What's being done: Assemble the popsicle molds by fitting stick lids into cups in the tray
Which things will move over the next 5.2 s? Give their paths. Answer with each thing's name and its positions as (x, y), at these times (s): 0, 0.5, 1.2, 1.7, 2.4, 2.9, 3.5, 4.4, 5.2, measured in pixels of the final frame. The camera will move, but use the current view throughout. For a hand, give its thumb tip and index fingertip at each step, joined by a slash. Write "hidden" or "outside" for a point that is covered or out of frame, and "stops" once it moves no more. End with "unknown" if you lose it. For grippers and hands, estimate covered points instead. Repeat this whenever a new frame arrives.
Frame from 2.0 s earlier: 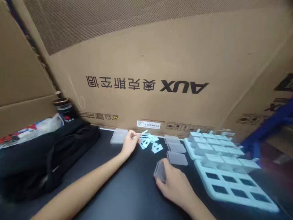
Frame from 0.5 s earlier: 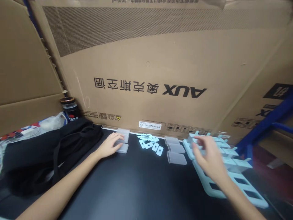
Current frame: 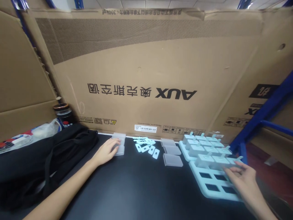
translucent popsicle cup: (233, 165) (233, 165) (238, 167) (197, 155) (155, 143) (144, 140) (117, 135) (119, 135) (119, 135)
light blue stick lid: (235, 160) (235, 160) (243, 162) hidden hidden hidden hidden hidden hidden
left hand: (118, 148)/(120, 146) (117, 146)/(119, 145) (117, 145)/(119, 144) (116, 143)/(117, 142) (114, 140)/(115, 139) (112, 134)/(113, 134) (110, 131)/(112, 132) (114, 136)/(115, 133) (114, 138)/(115, 133)
right hand: (222, 163)/(236, 163) (224, 165)/(236, 172) (225, 162)/(236, 167) unknown

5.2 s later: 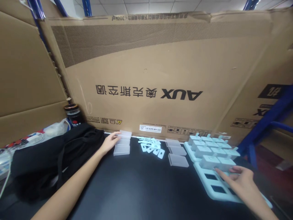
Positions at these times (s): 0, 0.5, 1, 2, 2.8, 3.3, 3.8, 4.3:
translucent popsicle cup: (224, 166) (224, 166) (224, 166) (228, 165) (167, 165) (164, 175) (163, 175) (160, 175)
light blue popsicle stick: hidden hidden hidden (235, 156) (159, 150) (148, 136) hidden hidden
light blue slotted lid: (227, 161) (227, 161) (227, 161) (230, 159) (163, 155) (159, 165) (159, 166) (156, 166)
left hand: (120, 137)/(121, 133) (119, 136)/(121, 133) (119, 135)/(121, 133) (116, 132)/(116, 133) (162, 143)/(161, 147) (146, 131)/(146, 134) (154, 142)/(153, 145) (160, 172)/(156, 169)
right hand: (217, 166)/(230, 167) (217, 165)/(230, 174) (217, 165)/(228, 173) (219, 164)/(230, 169) (166, 169)/(168, 164) (164, 181)/(165, 174) (164, 182)/(165, 174) (161, 183)/(162, 175)

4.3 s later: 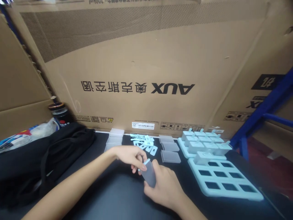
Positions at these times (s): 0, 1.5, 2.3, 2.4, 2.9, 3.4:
translucent popsicle cup: (149, 174) (151, 178) (123, 142) (118, 139) (114, 139) (114, 139)
left hand: (148, 171)/(145, 168) (143, 161)/(147, 149) (117, 146)/(114, 148) (112, 143)/(109, 144) (108, 143)/(106, 143) (101, 138)/(98, 143)
right hand: (149, 182)/(152, 174) (150, 186)/(154, 179) (150, 175)/(152, 160) (150, 175)/(152, 162) (150, 177)/(150, 166) (167, 168)/(166, 168)

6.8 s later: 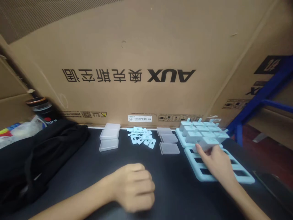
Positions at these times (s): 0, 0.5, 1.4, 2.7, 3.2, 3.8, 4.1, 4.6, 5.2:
translucent popsicle cup: (207, 145) (157, 130) (108, 141) stops
light blue stick lid: (211, 141) (151, 127) hidden hidden hidden hidden hidden hidden hidden
translucent popsicle cup: (220, 139) (220, 139) (220, 139) (220, 139) (223, 140) (181, 131) (155, 131) (146, 128) (165, 125)
light blue stick lid: (222, 134) (222, 134) (222, 134) (222, 134) (225, 134) (178, 124) (149, 129) hidden hidden
left hand: (150, 203)/(150, 200) (147, 172)/(149, 171) (148, 172)/(153, 167) (147, 161)/(153, 152) (149, 154)/(152, 144) (147, 154)/(149, 145) (146, 153)/(148, 149) (145, 154)/(146, 153) (145, 153)/(146, 153)
right hand: (197, 146)/(207, 152) (154, 132)/(158, 128) (111, 148)/(112, 137) (207, 140)/(217, 146) (212, 136)/(228, 136) (174, 133)/(180, 127) (147, 132)/(154, 128) (140, 132)/(146, 124) (163, 128)/(162, 120)

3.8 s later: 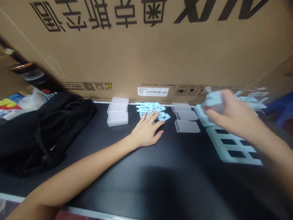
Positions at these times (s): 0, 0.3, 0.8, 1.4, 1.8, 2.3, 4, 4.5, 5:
translucent popsicle cup: (215, 106) (174, 106) (162, 104) (186, 100) (182, 105) (183, 105) (183, 105) (183, 105) hidden
light blue stick lid: (213, 97) (168, 104) hidden hidden hidden hidden hidden hidden hidden
translucent popsicle cup: (245, 117) (245, 117) (245, 117) (245, 117) (245, 117) (245, 117) (245, 117) (255, 115) (180, 106)
light blue stick lid: (248, 112) (248, 112) (248, 112) (248, 112) (248, 112) (248, 112) (248, 112) (266, 107) (173, 103)
left hand: (163, 132)/(164, 122) (162, 131)/(164, 127) (160, 132)/(160, 131) (160, 131)/(161, 131) (160, 131)/(162, 130) (161, 132)/(162, 131) (162, 134)/(164, 134) (161, 135)/(163, 136) (164, 139)/(164, 137)
right hand: (203, 109)/(212, 102) (165, 107)/(173, 103) (155, 107)/(162, 98) (184, 103)/(183, 94) (183, 108)/(179, 102) (185, 120)/(188, 121) (231, 120)/(243, 124) (242, 115)/(253, 116) (177, 109)/(182, 103)

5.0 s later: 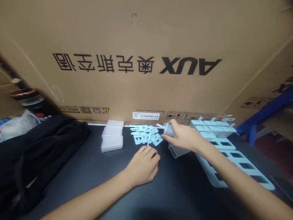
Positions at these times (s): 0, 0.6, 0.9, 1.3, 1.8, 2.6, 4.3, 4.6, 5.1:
translucent popsicle cup: (170, 131) (159, 126) (175, 131) (176, 135) stops
translucent popsicle cup: (207, 140) (207, 140) (207, 140) (207, 140) (207, 140) (207, 140) (207, 140) (207, 140) (212, 137)
light blue stick lid: (208, 135) (208, 135) (208, 135) (208, 135) (208, 135) (208, 135) (208, 135) (208, 135) (216, 130)
left hand: (158, 164)/(158, 162) (156, 162)/(156, 159) (156, 161)/(156, 159) (158, 162)/(159, 160) (173, 164)/(177, 157) (173, 165)/(178, 155) unknown
right hand: (167, 134)/(171, 127) (155, 129)/(157, 120) (177, 138)/(171, 127) (178, 141)/(173, 134) (208, 136)/(218, 129) (196, 140)/(206, 146) (195, 141)/(207, 147) (195, 141)/(207, 146) (201, 137)/(211, 143)

